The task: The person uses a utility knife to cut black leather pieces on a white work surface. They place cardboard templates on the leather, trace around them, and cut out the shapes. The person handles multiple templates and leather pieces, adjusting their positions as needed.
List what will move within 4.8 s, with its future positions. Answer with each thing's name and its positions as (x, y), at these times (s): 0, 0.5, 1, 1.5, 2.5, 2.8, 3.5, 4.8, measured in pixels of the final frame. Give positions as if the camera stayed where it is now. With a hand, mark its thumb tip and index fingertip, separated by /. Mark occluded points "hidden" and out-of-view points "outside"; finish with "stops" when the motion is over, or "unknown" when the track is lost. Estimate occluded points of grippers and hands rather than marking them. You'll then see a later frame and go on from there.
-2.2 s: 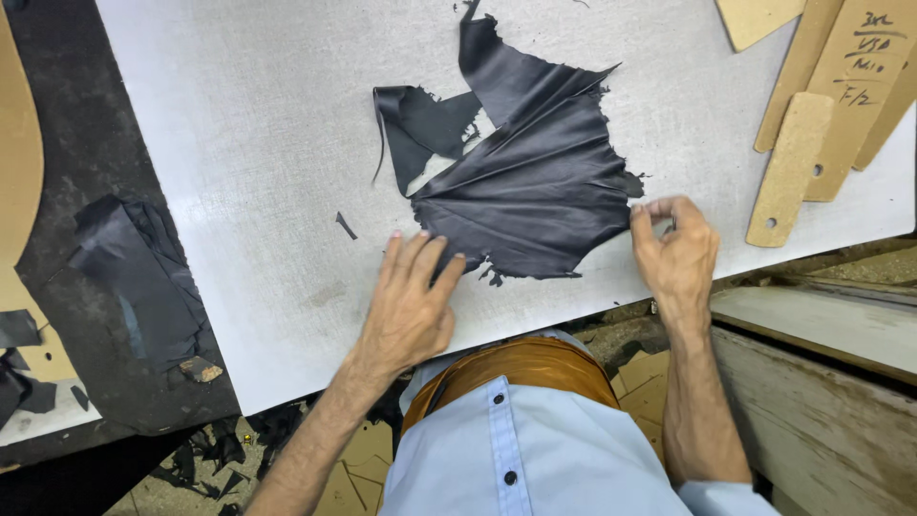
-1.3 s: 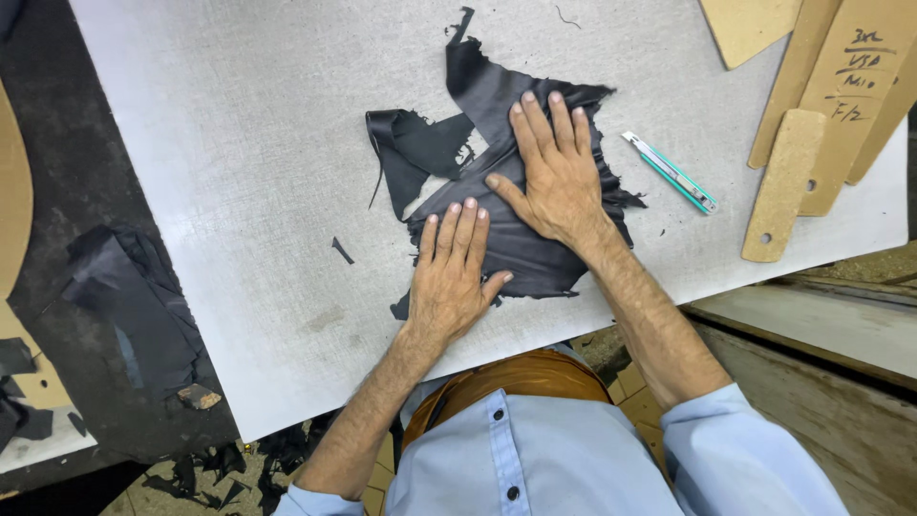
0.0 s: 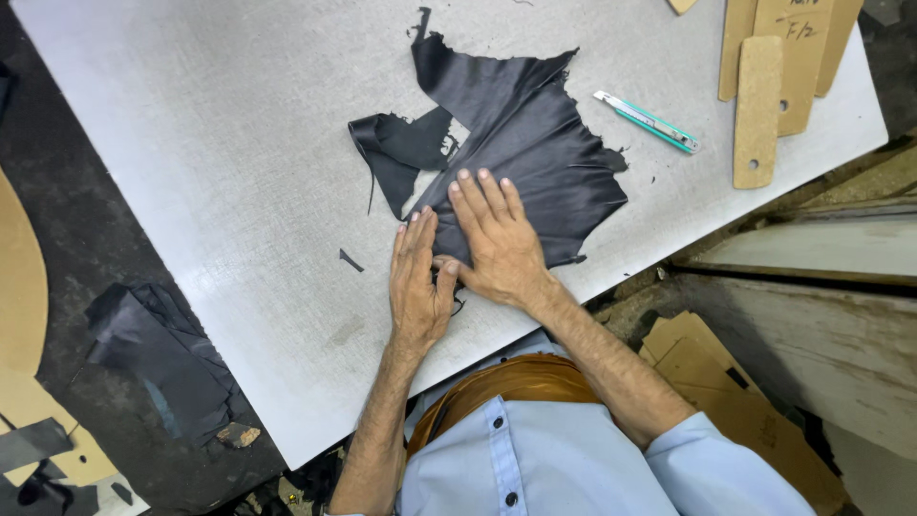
ragged black leather piece: (523, 165) (522, 171) (539, 166) (546, 160) (521, 165) (515, 174) (514, 173) (536, 128)
left hand: (457, 260)/(432, 218) (514, 243)/(478, 195) (551, 159)/(518, 91) (560, 207)/(539, 123) (567, 282)/(529, 201) (505, 390)/(483, 320) (397, 499)/(418, 460) (551, 176)/(494, 132)
right hand: (447, 252)/(473, 178) (583, 214)/(634, 176) (603, 209)/(618, 211) (603, 218)/(615, 206) (610, 213)/(614, 207) (615, 214)/(620, 209) (617, 212)/(623, 206) (529, 5)/outside

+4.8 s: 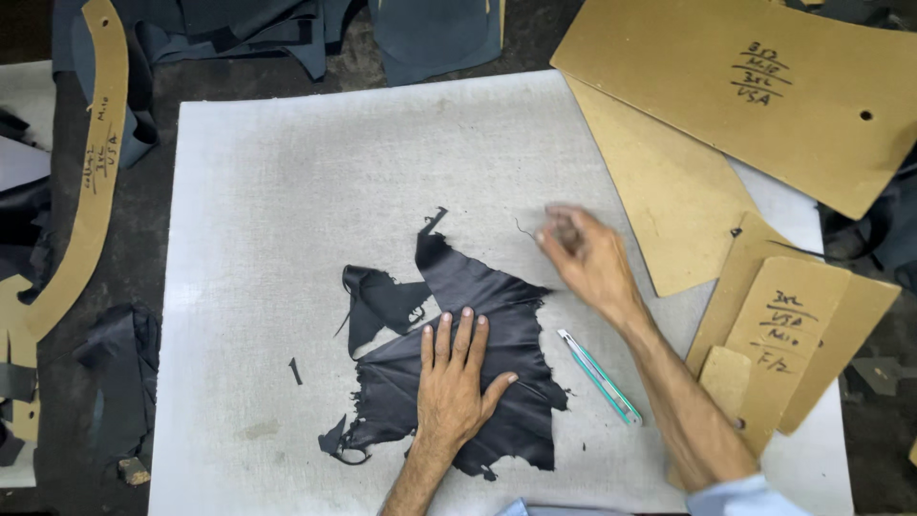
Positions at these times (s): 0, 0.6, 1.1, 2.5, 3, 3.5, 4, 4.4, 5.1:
ragged black leather piece: (466, 365) (451, 330) (451, 336) (458, 352) stops
rounded cardboard template: hidden hidden hidden (449, 384) (466, 377) (473, 363) (478, 366) (493, 341) (475, 370)
rounded dark leather cutout: (437, 34) hidden hidden (741, 268) (720, 298) stops
left hand: (514, 378)/(478, 320) (504, 380)/(467, 337) (508, 376)/(472, 331) (396, 457)/(406, 449) (414, 444)/(407, 440) (395, 431)/(389, 408) (405, 432)/(394, 397) (390, 409)/(371, 365) (396, 429)/(375, 388)

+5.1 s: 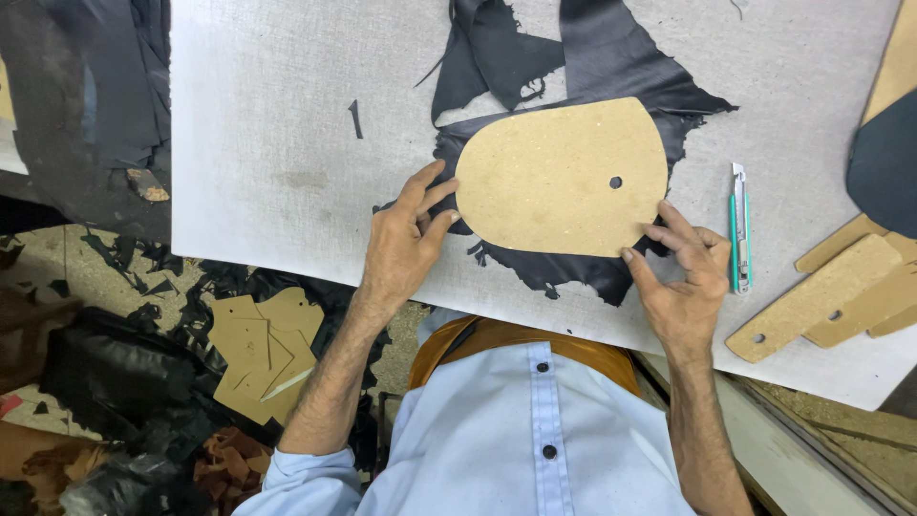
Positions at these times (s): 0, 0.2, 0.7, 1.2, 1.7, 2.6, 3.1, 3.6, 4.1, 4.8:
ragged black leather piece: (595, 151) (595, 151) (595, 151) (576, 166) (562, 173) (593, 153) (598, 156) (598, 156) (600, 162) (597, 169)
rounded cardboard template: (562, 178) (560, 174) (559, 173) (453, 93) (466, 110) (516, 207) (515, 222) (524, 264) (807, 91) (853, 83)
flared cardboard template with curved edge: (897, 318) (897, 318) (897, 318) (897, 318) (897, 318) (897, 318) (897, 318) (897, 318) (897, 318) outside
left hand: (452, 217)/(436, 166) (452, 213)/(439, 166) (541, 263)/(541, 176) (415, 193)/(411, 178) (430, 199)/(428, 171) (577, 277)/(601, 229) (567, 316)/(588, 251) (527, 354)/(547, 338) (558, 248)/(552, 167) (614, 247)/(627, 159)
right hand: (623, 257)/(644, 231) (617, 259)/(638, 234) (658, 253)/(674, 231) (577, 275)/(601, 242) (548, 280)/(626, 231) (652, 183)/(673, 177) (666, 185)/(680, 176) (568, 269)/(594, 233) (777, 217)/(787, 188) outside

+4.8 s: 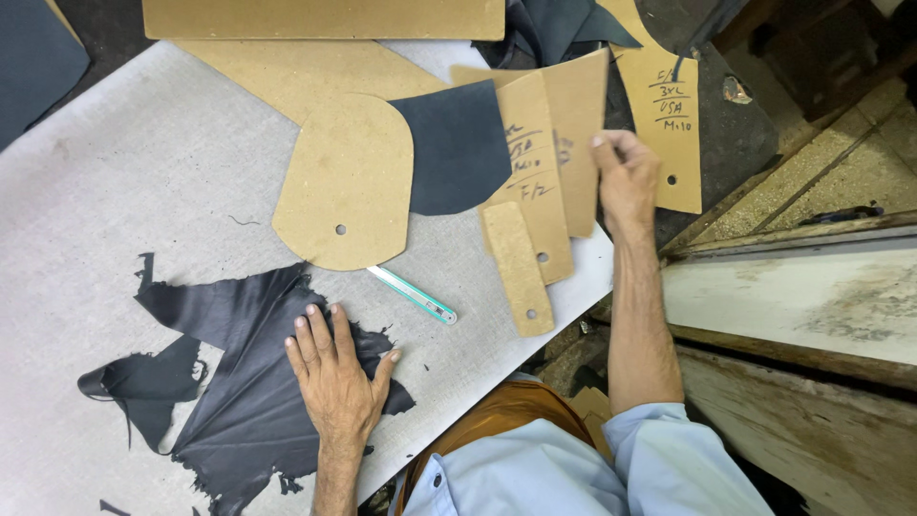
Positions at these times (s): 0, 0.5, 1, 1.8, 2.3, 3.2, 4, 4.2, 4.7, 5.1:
ragged black leather piece: (272, 373) (271, 367) (265, 375) (289, 365) (286, 374) (270, 374) (264, 380) stops
long rectangular cardboard template: (530, 169) (530, 169) (530, 169) (530, 169) (530, 169) (530, 169) (508, 251) (499, 210) (282, 410) (297, 392)
small narrow cardboard template: (517, 269) (517, 269) (517, 269) (517, 269) (517, 269) (585, 258) (585, 179) stops
flared cardboard template with curved edge: (573, 136) (609, 128) (543, 123) (497, 174) (488, 177) stops
left hand: (400, 354)/(334, 310) (383, 347)/(306, 318) (401, 335)/(321, 303) (307, 421)/(226, 411) (327, 416)/(244, 410) (342, 437)/(251, 442) (320, 468)/(257, 469) (299, 479)/(262, 473) (258, 515)/(244, 500) (298, 501)/(253, 500)
right hand: (599, 140)/(593, 141) (637, 148)/(623, 148) (563, 153)/(567, 129) (555, 183)/(552, 157) (523, 305)/(529, 247) (601, 267)/(599, 250) (529, 288)/(541, 252) (529, 256)/(523, 234) (320, 411)/(284, 412) (367, 354)/(342, 330)

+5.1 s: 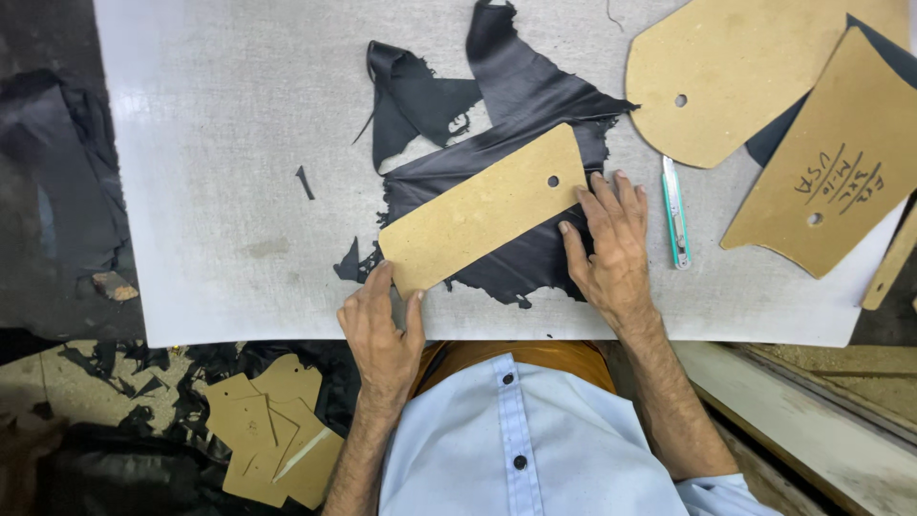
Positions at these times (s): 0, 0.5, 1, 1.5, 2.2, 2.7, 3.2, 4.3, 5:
ragged black leather piece: (516, 172) (516, 172) (516, 172) (516, 172) (519, 184) (526, 181) (524, 179) (522, 192) (518, 191)
long rectangular cardboard template: (483, 209) (480, 192) (495, 174) (496, 175) (490, 175) (489, 179) (484, 177) (514, 164) (512, 163)
left hand: (415, 295)/(386, 265) (407, 291)/(372, 258) (400, 274)/(381, 238) (399, 265)/(379, 231) (505, 207)/(507, 175) (520, 215)/(530, 176) (533, 203)/(532, 174) (443, 256)/(426, 219) (432, 261)/(422, 243)
right hand: (567, 227)/(579, 191) (572, 197)/(578, 169) (593, 183)/(590, 158) (599, 184)/(594, 168) (588, 125)/(605, 119) (619, 92)/(631, 90) (572, 174)/(577, 139) (591, 173)/(598, 137) (594, 177)/(603, 153)

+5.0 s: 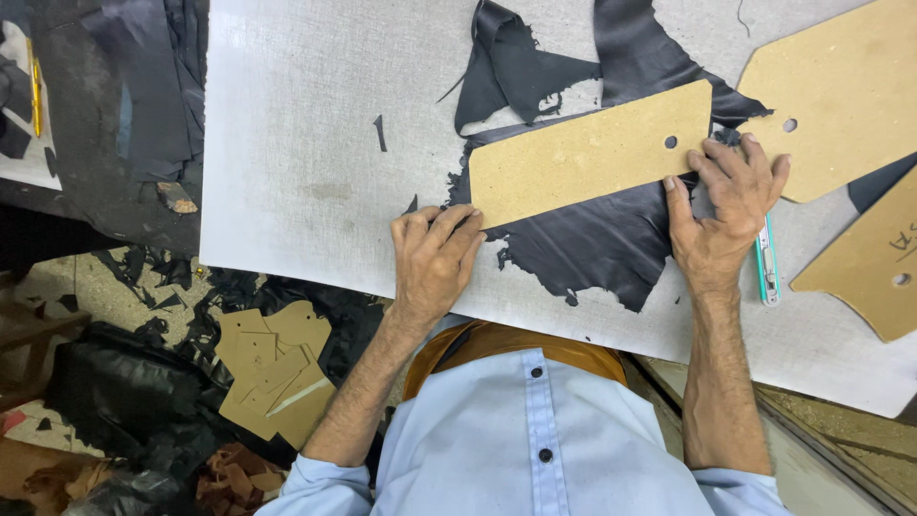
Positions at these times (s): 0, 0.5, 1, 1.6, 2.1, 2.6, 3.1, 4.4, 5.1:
ragged black leather piece: (595, 193) (595, 193) (595, 193) (595, 193) (595, 193) (595, 177) (600, 175) (592, 174) (600, 175)
teal utility knife: (765, 254) (765, 254) (778, 243) (791, 231) (757, 188) (755, 113) (772, 101) (725, 112) (715, 212)
long rectangular cardboard template: (590, 155) (586, 160) (564, 159) (558, 157) (575, 158) (574, 165) (573, 167) (565, 167) (583, 165)
left hand: (483, 238)/(479, 218) (482, 242)/(477, 229) (466, 242)/(462, 226) (463, 240)/(456, 225) (602, 238)/(595, 176) (629, 261)/(618, 173) (625, 274)/(630, 170) (639, 249)/(664, 132) (618, 275)/(596, 178)
right hand: (669, 186)/(687, 163) (669, 184)/(682, 166) (720, 205)/(742, 183) (773, 252)/(778, 228) (739, 187)/(774, 159) (710, 119)/(735, 120) (708, 113)/(727, 116) (706, 140)/(715, 114) (690, 211)/(705, 195)

